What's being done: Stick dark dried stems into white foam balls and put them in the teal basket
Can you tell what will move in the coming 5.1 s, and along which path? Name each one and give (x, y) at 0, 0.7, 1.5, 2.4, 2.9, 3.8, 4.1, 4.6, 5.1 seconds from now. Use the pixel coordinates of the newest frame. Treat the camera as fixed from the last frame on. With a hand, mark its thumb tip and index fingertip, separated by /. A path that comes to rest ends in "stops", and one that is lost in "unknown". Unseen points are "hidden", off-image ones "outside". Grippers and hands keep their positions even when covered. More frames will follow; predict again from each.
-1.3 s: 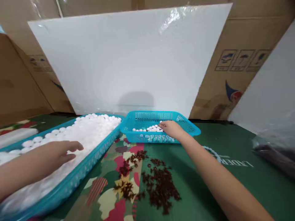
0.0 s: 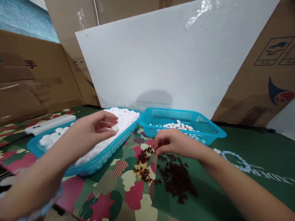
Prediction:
white foam ball: (115, 128) (146, 135) (145, 142) (141, 149) (142, 152) (143, 162) (143, 165) (144, 160) (141, 156)
dark dried stem: (154, 151) (165, 140) hidden hidden hidden hidden hidden hidden (146, 151)
left hand: (118, 130)/(117, 124) (150, 136)/(147, 129) (148, 145)/(145, 139) (144, 152)/(137, 150) (140, 157)/(141, 150) unknown
right hand: (156, 153)/(156, 154) (167, 145)/(171, 142) (152, 144)/(152, 151) (147, 148)/(148, 158) (144, 145)/(148, 158) (150, 149)/(154, 170) (152, 154)/(156, 172) (148, 153)/(153, 169) (145, 148)/(147, 153)

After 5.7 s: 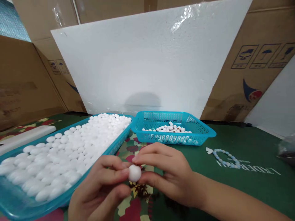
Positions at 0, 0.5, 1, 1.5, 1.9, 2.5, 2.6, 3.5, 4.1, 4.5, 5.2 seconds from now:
white foam ball: (135, 173) (141, 154) hidden hidden hidden hidden hidden hidden hidden hidden hidden
white foam ball: hidden hidden hidden hidden (123, 143) (138, 168) (138, 170) (138, 167) (138, 167) (141, 172) (141, 178)
dark dried stem: hidden hidden hidden hidden (147, 162) (157, 169) (151, 171) (147, 169) (146, 169) (147, 169) (147, 166)
left hand: (128, 174)/(128, 167) (104, 181)/(110, 174) (79, 151)/(83, 145) (83, 141)/(85, 142) (126, 148)/(116, 133) (144, 176)/(134, 160) (144, 177)/(134, 160) (141, 172)/(133, 160) (143, 174)/(135, 177) (145, 179)/(140, 180) (146, 181)/(140, 189)
right hand: (136, 178)/(130, 167) (146, 154)/(139, 149) (169, 123)/(168, 119) (147, 166)/(150, 167) (148, 161)/(145, 163) (158, 175)/(164, 178) (155, 176)/(160, 187) (147, 167)/(148, 171) (144, 164)/(150, 173) (143, 166)/(148, 172) (144, 162)/(152, 178)

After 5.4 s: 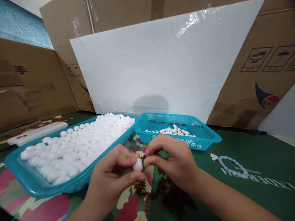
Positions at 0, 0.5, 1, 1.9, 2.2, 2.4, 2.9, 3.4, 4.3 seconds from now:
white foam ball: (138, 165) (134, 158) (134, 165) (136, 163) (136, 164) (136, 163) (136, 161) (136, 157) (137, 155)
left hand: (142, 172)/(138, 165) (133, 163)/(128, 161) (133, 169)/(129, 177) (141, 169)/(131, 151) (141, 169)/(130, 153) (143, 168)/(133, 153) (141, 165)/(133, 152) (141, 160)/(132, 151) (141, 158)/(130, 152)
right hand: (139, 154)/(146, 162) (141, 151)/(134, 157) (139, 164)/(132, 165) (136, 164)/(138, 162) (137, 166)/(138, 165) (134, 168)/(138, 163) (136, 173)/(139, 156) (133, 171)/(136, 152) (134, 163)/(137, 150)

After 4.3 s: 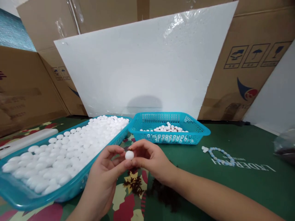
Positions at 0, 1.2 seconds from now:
left hand: (134, 158)/(123, 153) (133, 162)/(124, 163)
right hand: (127, 164)/(129, 151) (127, 168)/(131, 157)

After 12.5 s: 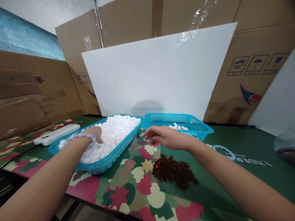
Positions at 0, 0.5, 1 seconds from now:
white foam ball: hidden (149, 148) (165, 135)
right hand: (155, 138)/(144, 139) (171, 141)/(177, 145) (178, 135)/(179, 138)

